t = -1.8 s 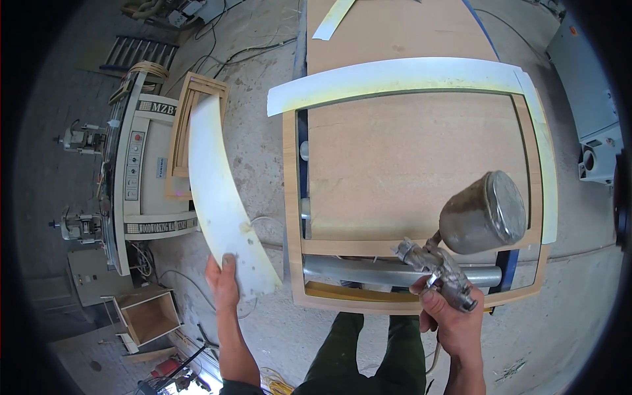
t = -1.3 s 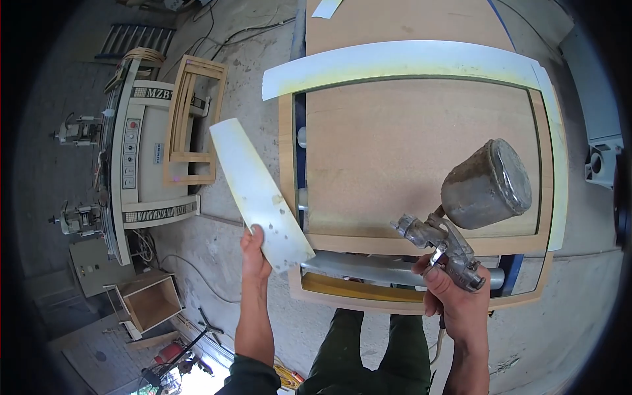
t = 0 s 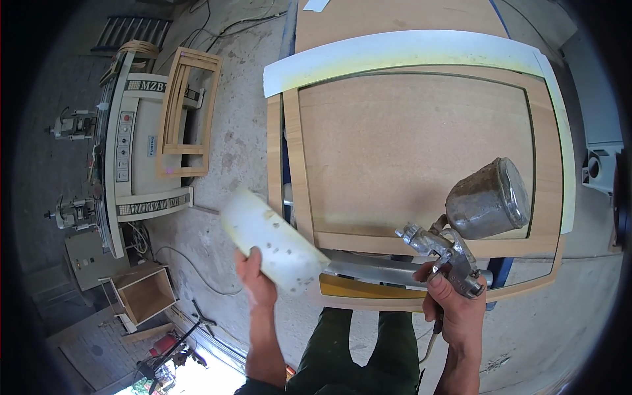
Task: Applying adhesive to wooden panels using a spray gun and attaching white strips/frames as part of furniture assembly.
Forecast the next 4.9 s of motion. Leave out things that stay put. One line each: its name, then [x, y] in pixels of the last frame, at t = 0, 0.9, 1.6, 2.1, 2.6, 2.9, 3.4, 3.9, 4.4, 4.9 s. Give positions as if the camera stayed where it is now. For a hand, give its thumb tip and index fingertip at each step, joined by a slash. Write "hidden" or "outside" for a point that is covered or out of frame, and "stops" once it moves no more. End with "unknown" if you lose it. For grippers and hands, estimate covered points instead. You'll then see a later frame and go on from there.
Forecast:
metal spray gun with cup: [462, 229] [485, 187] [462, 183] [450, 182] [444, 188] [446, 188] [463, 139] [462, 107] [472, 163] [475, 130]
short white strip with dark spots: [272, 240] [281, 160] [275, 153] [274, 167] [283, 168] stops
left hand: [255, 249]/[255, 238] [274, 208]/[273, 206] [271, 206]/[262, 198] [262, 219]/[259, 209] [274, 222]/[272, 215] [278, 221]/[277, 217] stops
right hand: [433, 271]/[428, 272] [461, 234]/[451, 235] [439, 226]/[430, 233] [426, 226]/[419, 235] [418, 232]/[413, 241] [418, 234]/[415, 241] [435, 190]/[434, 198] [437, 147]/[440, 168] [448, 216]/[451, 230] [452, 173]/[452, 187]

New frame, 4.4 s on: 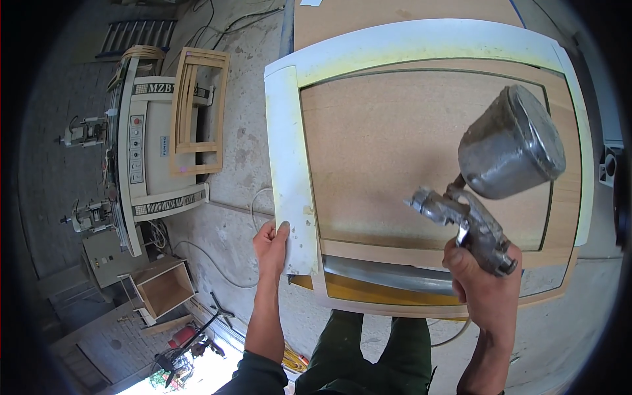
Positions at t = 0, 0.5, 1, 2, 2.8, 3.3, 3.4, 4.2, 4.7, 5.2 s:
metal spray gun with cup: [481, 185] [486, 148] [486, 192] [510, 199] [469, 348] outside outside outside [206, 330] [159, 187]
short white strip with dark spots: [290, 171] [291, 172] [291, 171] [292, 172] [212, 199] hidden hidden hidden [185, 283] [171, 232]
left hand: [285, 224]/[285, 222] [286, 224]/[285, 222] [286, 224]/[285, 220] [286, 223]/[285, 221] [213, 235]/[217, 231] [327, 175]/[335, 180] [339, 175]/[347, 181] [220, 237]/[222, 235] [191, 288]/[192, 291] [181, 254]/[183, 256]
right hand: [447, 246]/[453, 255] [456, 201]/[457, 210] [448, 252]/[453, 257] [471, 255]/[471, 262] [422, 380]/[438, 348] outside outside outside [202, 331]/[208, 325] [159, 200]/[168, 195]

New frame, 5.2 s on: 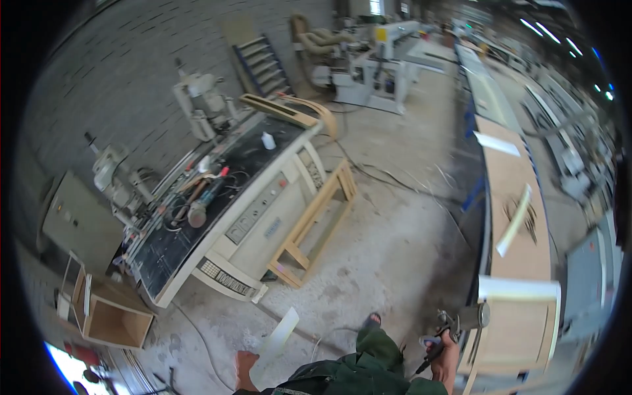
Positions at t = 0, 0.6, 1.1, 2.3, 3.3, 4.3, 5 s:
metal spray gun with cup: [458, 322] [453, 236] [428, 244] [471, 292] [457, 257] [503, 249] [507, 248]
short white strip with dark spots: [278, 335] [242, 181] [238, 166] [444, 132] [506, 170] stops
left hand: [259, 355]/[254, 357] [230, 217]/[231, 219] [224, 178]/[223, 179] [434, 125]/[433, 128] [503, 224]/[500, 224] [483, 146]/[481, 145] [451, 151]/[447, 156]
right hand: [447, 330]/[444, 328] [443, 237]/[439, 240] [425, 233]/[424, 237] [465, 275]/[461, 277] [456, 243]/[451, 248] [497, 235]/[495, 237] [505, 232]/[504, 238]

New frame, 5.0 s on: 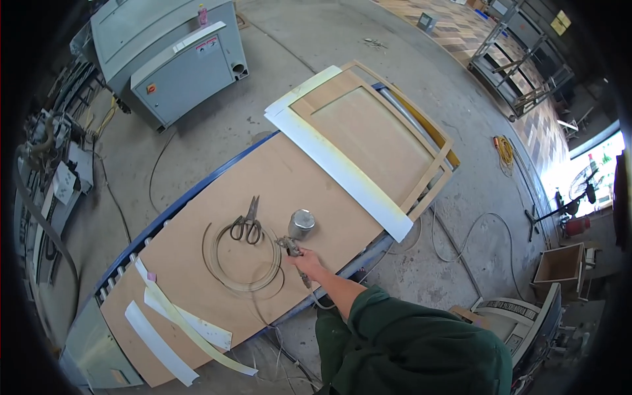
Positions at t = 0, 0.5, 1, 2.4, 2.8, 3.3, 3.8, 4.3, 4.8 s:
L-shaped white masking strip: [338, 168] [339, 168] [341, 170] [351, 186] [346, 192] [370, 185] [384, 168] [323, 137] [240, 378]
left hand: outside/[282, 391] [273, 361]/[275, 363] [325, 323]/[324, 328] [279, 135]/[275, 137] [253, 137]/[251, 140] [265, 152]/[263, 153] [254, 134]/[257, 137] [169, 84]/[172, 84] outside
right hand: [289, 258]/[290, 251] [407, 233]/[407, 238] [408, 230]/[408, 230] [450, 248]/[444, 250] [451, 244]/[442, 242] [493, 212]/[484, 201] [507, 211]/[497, 198] [480, 204]/[470, 194] [418, 213]/[398, 203]

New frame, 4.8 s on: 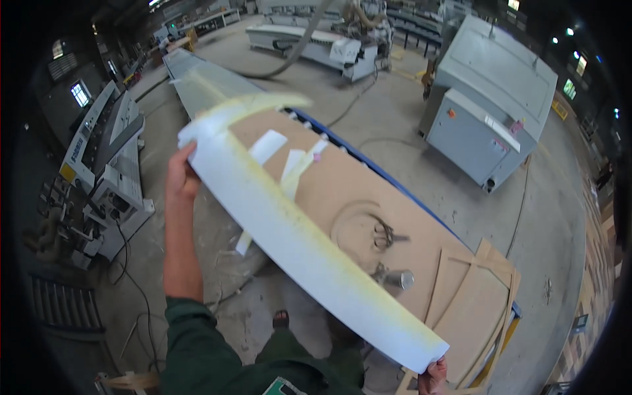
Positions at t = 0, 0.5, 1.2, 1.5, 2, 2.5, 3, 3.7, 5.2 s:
L-shaped white masking strip: [286, 240] [241, 217] [262, 153] [250, 162] stops
left hand: [193, 144]/[201, 137] [186, 155]/[193, 149] [236, 180]/[237, 187] [185, 265]/[184, 270] [189, 259]/[187, 265] [234, 222]/[234, 224] [257, 340]/[259, 333] [260, 327]/[257, 313] outside
right hand: [431, 366]/[433, 350] [377, 340]/[385, 327] [278, 219]/[280, 218] [258, 215]/[256, 218] [298, 268]/[298, 268] [313, 327]/[308, 323] [254, 343]/[252, 337] [261, 326]/[262, 330] outside/[298, 394]

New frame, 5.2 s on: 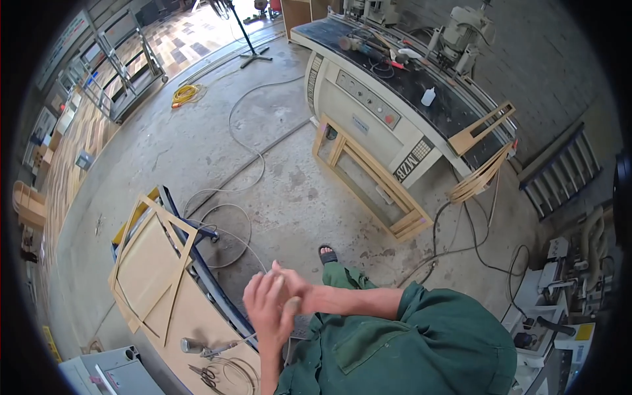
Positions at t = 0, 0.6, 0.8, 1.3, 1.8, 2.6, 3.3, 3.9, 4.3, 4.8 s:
wooden frame with pink mark: [370, 178] [370, 178] [370, 178] [370, 178] [370, 178] [370, 178] [375, 188] [385, 210] [452, 249] [493, 240]
left hand: [293, 299]/[279, 280] [297, 216]/[273, 193] [301, 196]/[289, 177] [268, 143]/[273, 134] [292, 134]/[291, 129] [330, 137]/[328, 136] [348, 168]/[355, 165] [364, 170]/[362, 172] [405, 156]/[409, 162] [455, 113]/[469, 128]
right hand: [272, 266]/[253, 279] [267, 193]/[262, 206] [286, 174]/[282, 191] [348, 146]/[339, 146] [382, 167]/[377, 167] [397, 216]/[393, 215] [281, 226]/[275, 226] [298, 230]/[292, 231] [339, 226]/[335, 228] [334, 241]/[328, 245]

